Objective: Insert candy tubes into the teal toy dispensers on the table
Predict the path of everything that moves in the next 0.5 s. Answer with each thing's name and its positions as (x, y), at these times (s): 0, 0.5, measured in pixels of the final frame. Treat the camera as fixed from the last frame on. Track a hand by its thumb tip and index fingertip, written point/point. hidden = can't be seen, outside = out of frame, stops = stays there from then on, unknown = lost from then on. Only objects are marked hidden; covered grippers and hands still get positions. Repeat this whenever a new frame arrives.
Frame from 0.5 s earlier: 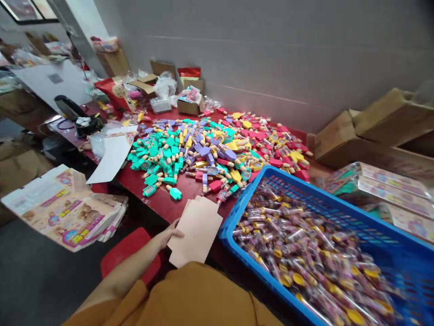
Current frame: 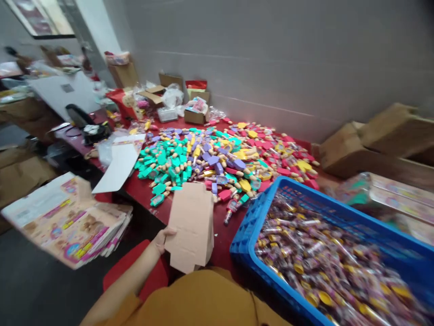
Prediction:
flat brown cardboard insert: (191, 227) (254, 201)
left hand: (175, 232)/(182, 230) (236, 218)/(236, 224)

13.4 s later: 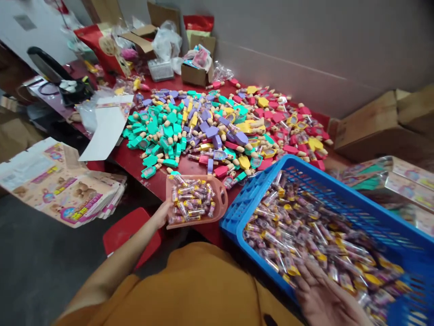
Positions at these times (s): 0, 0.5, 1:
pink plastic scoop tray: (195, 200) (208, 184) (207, 182)
left hand: (179, 205)/(181, 198) (195, 167)/(194, 171) (192, 168)/(192, 165)
right hand: (322, 274)/(310, 261) (303, 277)/(302, 273) (349, 286)/(347, 283)

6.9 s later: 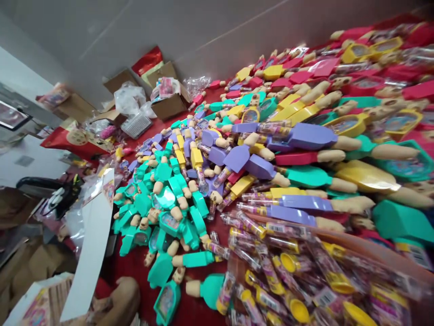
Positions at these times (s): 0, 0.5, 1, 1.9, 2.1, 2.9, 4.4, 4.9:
teal toy dispenser: (167, 301) (167, 301) (167, 301) (181, 299) outside outside outside outside
candy tube with yellow cap: hidden hidden hidden (200, 270) (180, 282) outside outside outside

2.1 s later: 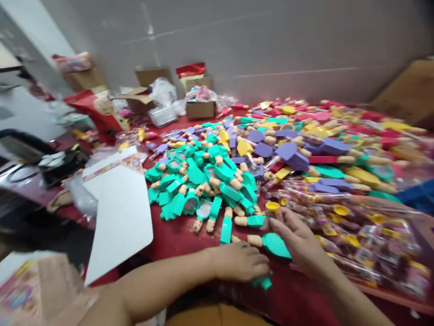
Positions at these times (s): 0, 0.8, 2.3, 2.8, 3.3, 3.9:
teal toy dispenser: (261, 280) outside (282, 298) (288, 294) (292, 304) (331, 305)
candy tube with yellow cap: (276, 214) outside outside outside outside outside
left hand: (259, 281)/(266, 275) outside (267, 313)/(259, 303) (203, 271)/(236, 316) outside (183, 271)/(185, 259)
right hand: (273, 218)/(269, 217) outside outside outside outside outside

